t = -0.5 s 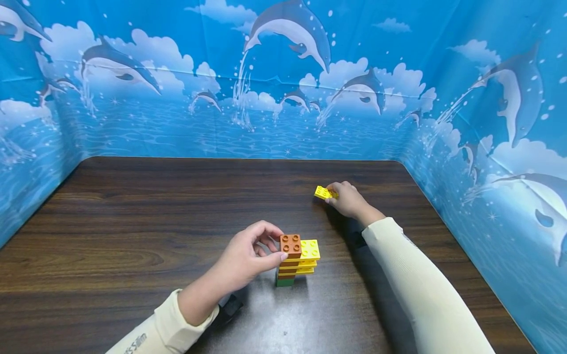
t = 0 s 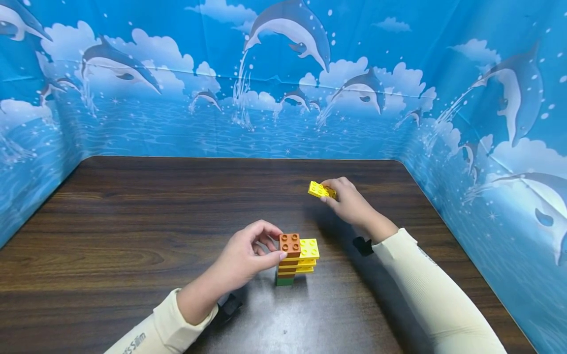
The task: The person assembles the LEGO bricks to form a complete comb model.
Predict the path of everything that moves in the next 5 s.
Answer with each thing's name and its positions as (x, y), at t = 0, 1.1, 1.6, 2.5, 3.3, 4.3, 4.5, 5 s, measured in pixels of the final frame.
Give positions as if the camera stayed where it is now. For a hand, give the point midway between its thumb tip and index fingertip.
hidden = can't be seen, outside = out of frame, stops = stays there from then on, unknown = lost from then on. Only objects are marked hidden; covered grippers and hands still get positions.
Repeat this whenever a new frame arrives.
flat yellow LEGO plate: (322, 191) (316, 218) (309, 231) (302, 239) stops
right hand: (315, 192) (308, 220) (301, 232) (294, 240) (291, 243) (291, 244) (291, 244) (306, 235)

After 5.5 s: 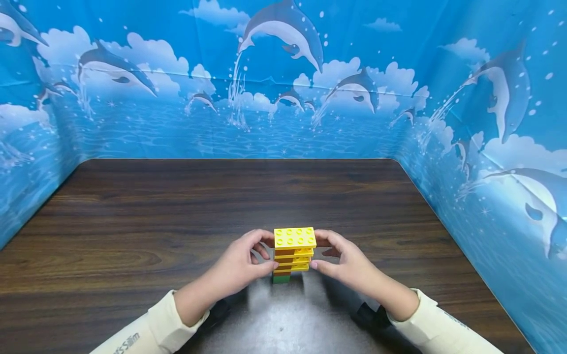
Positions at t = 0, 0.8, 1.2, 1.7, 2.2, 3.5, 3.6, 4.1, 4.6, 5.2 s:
flat yellow LEGO plate: (295, 238) (295, 238) (294, 234) (287, 219) (282, 205) (277, 197) (278, 197) (276, 199) (275, 201) hidden
orange, yellow and green LEGO comb assembly: (288, 260) (288, 260) (287, 257) (283, 248) (278, 240) (274, 232) (274, 232) (273, 232) (272, 232) hidden
left hand: (272, 254) (272, 256) (271, 253) (266, 244) (261, 234) (259, 225) stops
right hand: (302, 248) (297, 258) (296, 256) (294, 247) (291, 238) (286, 227) stops

